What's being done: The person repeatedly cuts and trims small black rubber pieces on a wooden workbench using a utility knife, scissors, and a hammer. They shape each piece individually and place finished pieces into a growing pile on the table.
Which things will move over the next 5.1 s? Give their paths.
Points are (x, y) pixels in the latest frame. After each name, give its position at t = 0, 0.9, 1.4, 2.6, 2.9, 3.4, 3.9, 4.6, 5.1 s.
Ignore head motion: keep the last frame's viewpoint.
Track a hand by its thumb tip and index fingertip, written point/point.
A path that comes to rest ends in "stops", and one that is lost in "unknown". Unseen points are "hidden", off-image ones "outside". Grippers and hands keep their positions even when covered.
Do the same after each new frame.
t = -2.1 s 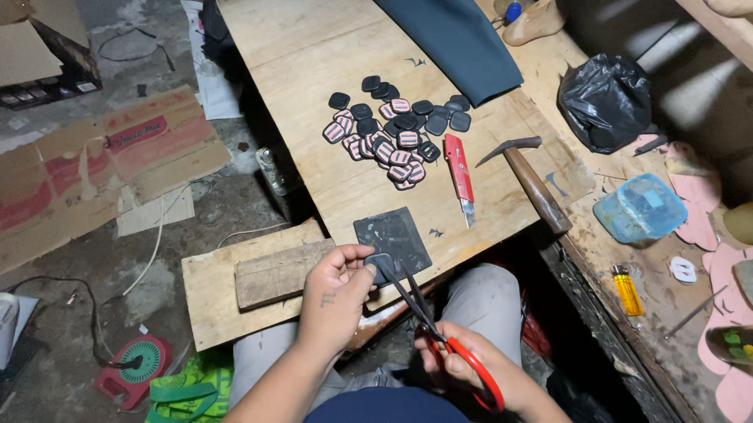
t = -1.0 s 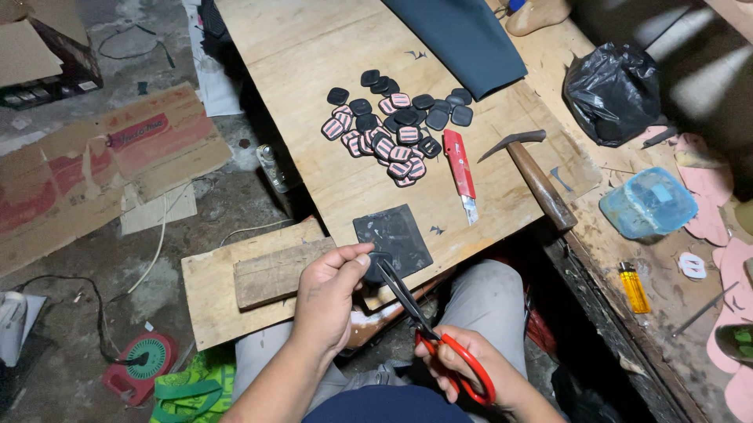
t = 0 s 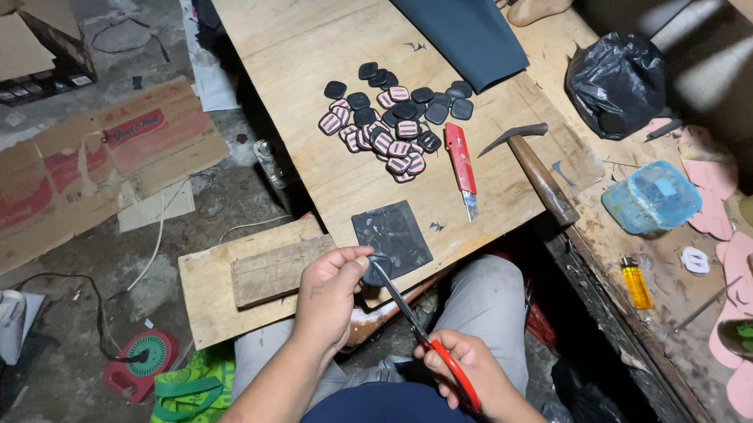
red-handled scissors: (428, 342) (435, 340) (433, 335) (422, 339) (433, 325) (433, 326) stops
right hand: (426, 353)/(420, 357) (435, 351)/(419, 348) (449, 337)/(421, 355) (416, 364)/(425, 357) (432, 355)/(443, 330) (429, 353)/(439, 331) (425, 355)/(434, 333) (425, 356)/(429, 340) (425, 360)/(436, 335)

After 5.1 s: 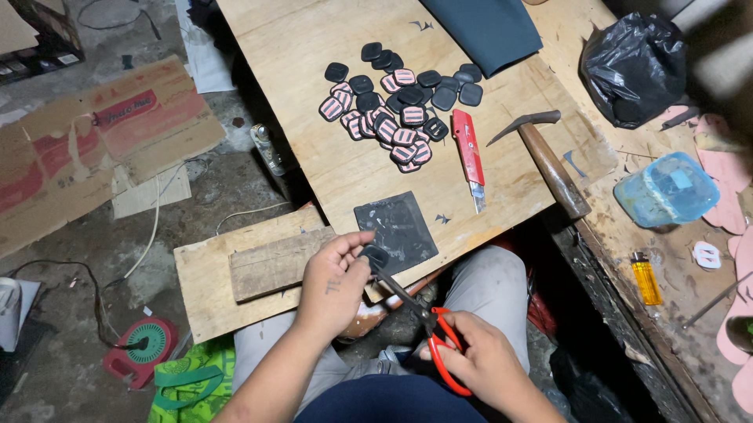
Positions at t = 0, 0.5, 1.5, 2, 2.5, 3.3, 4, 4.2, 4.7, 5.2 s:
left hand: (367, 260)/(373, 236) (369, 257)/(373, 250) (363, 248)/(369, 259) (365, 252)/(371, 263) (366, 254)/(371, 264) (368, 255)/(377, 262) (374, 254)/(378, 252) (374, 255)/(379, 261) (375, 257)/(381, 264) (369, 256)/(376, 255)
right hand: (429, 355)/(439, 329) (427, 355)/(417, 336) (428, 345)/(417, 341) (430, 345)/(420, 342) (430, 349)/(434, 344) (426, 341)/(421, 342) (436, 339)/(420, 342) (433, 344)/(421, 343) (431, 349)/(429, 344) (424, 362)/(432, 355)

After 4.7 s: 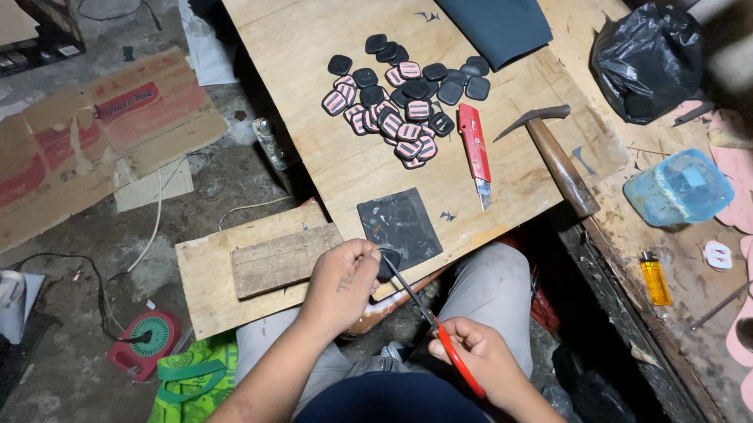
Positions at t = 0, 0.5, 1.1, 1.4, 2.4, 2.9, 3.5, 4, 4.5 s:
red-handled scissors: (437, 328) (431, 332) (432, 322) (426, 320) (427, 321) (425, 320) (429, 317) (430, 319) (427, 312)
left hand: (378, 254)/(385, 261) (372, 253)/(380, 251) (381, 259)/(380, 250) (377, 257)/(374, 253) (374, 258)/(372, 257) (371, 256)/(370, 256) (375, 260)/(376, 250) (374, 261)/(379, 258) (368, 257)/(377, 251)
right hand: (434, 346)/(432, 341) (428, 360)/(435, 352) (425, 347)/(434, 332) (418, 345)/(430, 325) (419, 344)/(427, 334) (419, 343)/(427, 329) (423, 344)/(433, 315) (424, 344)/(437, 330) (423, 341)/(436, 313)

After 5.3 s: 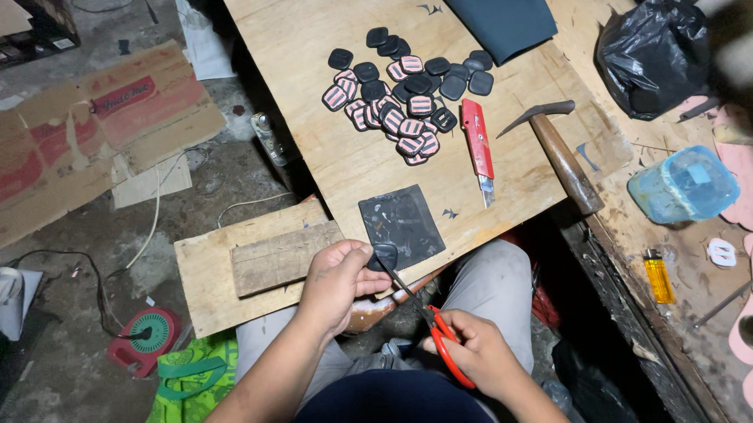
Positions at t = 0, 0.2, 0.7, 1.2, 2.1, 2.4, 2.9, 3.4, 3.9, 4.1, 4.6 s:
red-handled scissors: (432, 321) (433, 321) (485, 224) (503, 161) (513, 175) stops
small black rubber piece with pink buckle: (382, 256) (384, 257) (350, 247) (376, 274) (406, 289) (396, 287) (404, 289) (405, 292) (398, 288) (399, 290) (404, 294)
left hand: (367, 247)/(377, 253) (369, 247)/(377, 256) (345, 248)/(346, 235) (375, 280)/(377, 256) (399, 303)/(403, 288) (394, 293)/(395, 274) (399, 308)/(403, 287) (400, 310)/(406, 291) (398, 299)/(398, 274) (401, 300)/(403, 275) (405, 302)/(399, 288)
right hand: (429, 345)/(428, 332) (430, 345)/(435, 337) (485, 252)/(508, 236) (505, 178)/(523, 167) (396, 301)/(393, 284) (414, 288)/(407, 269) (410, 296)/(407, 278) (413, 295)/(408, 281) (416, 302)/(412, 292) (415, 303)/(413, 296) (421, 304)/(413, 291)

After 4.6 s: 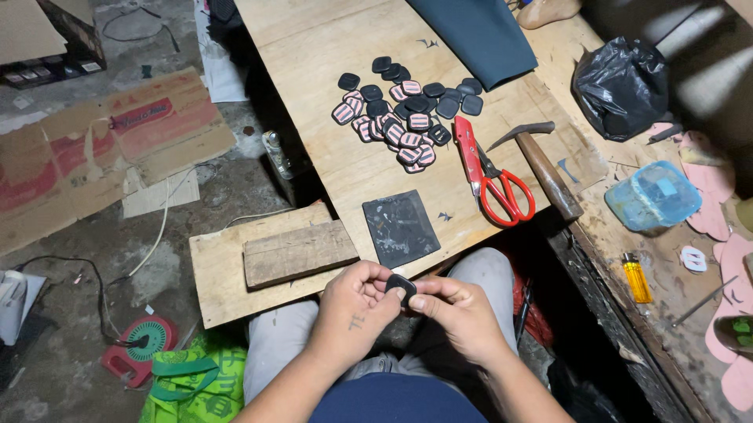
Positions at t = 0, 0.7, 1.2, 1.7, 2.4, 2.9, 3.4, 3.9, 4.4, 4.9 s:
wooden-handled hammer: (542, 167) (539, 162) (490, 289) (446, 309) (458, 326) (453, 304) (446, 309) (438, 325) (455, 338) (446, 319)
small black rubber piece with pink buckle: (400, 289) (393, 287) (380, 266) (388, 268) (406, 303) (384, 275) (395, 294) (386, 278) (402, 308) (362, 270)
left hand: (401, 294)/(396, 282) (388, 281)/(383, 275) (367, 262)/(375, 256) (381, 275)/(381, 271) (392, 301)/(394, 299) (370, 285)/(371, 279) (388, 295)/(390, 287) (379, 289)/(376, 286) (388, 307)/(389, 310) (350, 280)/(352, 277)
right hand: (416, 300)/(409, 289) (537, 179)/(558, 167) (459, 288)/(461, 275) (407, 324)/(412, 301) (412, 336)/(434, 323) (416, 289)/(433, 272) (405, 305)/(415, 280) (385, 332)/(398, 311) (409, 338)/(431, 333) (408, 315)/(426, 306)

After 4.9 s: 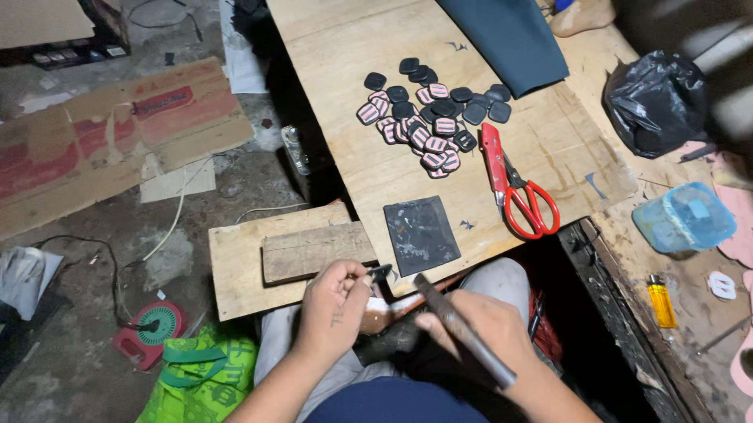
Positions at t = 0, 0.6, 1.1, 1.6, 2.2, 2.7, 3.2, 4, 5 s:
wooden-handled hammer: (467, 333) (384, 268) (363, 252) (366, 252) (361, 246) (367, 262) (421, 314) (424, 334) (425, 340)
small black rubber piece with pink buckle: (379, 274) (332, 254) (333, 252) (329, 254) (328, 251) (333, 251) (345, 262) (370, 296) (375, 289)
left hand: (367, 283)/(369, 281) (339, 270)/(321, 241) (337, 272)/(322, 237) (334, 273)/(316, 237) (334, 274)/(316, 237) (336, 278)/(317, 237) (340, 270)/(344, 251) (358, 300)/(370, 287) (361, 295)/(371, 274)
right hand: (425, 323)/(444, 315) (390, 291)/(376, 249) (364, 266)/(348, 225) (369, 273)/(360, 237) (362, 273)/(362, 254) (362, 281)/(357, 256) (403, 324)/(399, 295) (402, 342)/(401, 323) (397, 347)/(396, 321)

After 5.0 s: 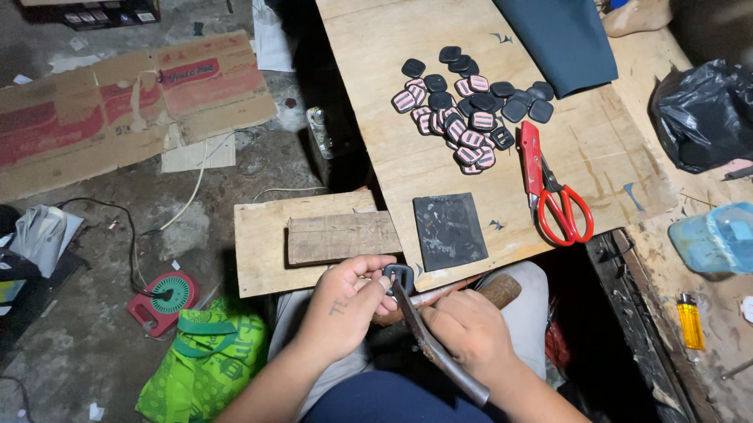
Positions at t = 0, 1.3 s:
wooden-handled hammer: (449, 335) (454, 318)
small black rubber piece with pink buckle: (398, 278) (391, 293)
left hand: (384, 283)/(394, 263) (387, 297)/(396, 287)

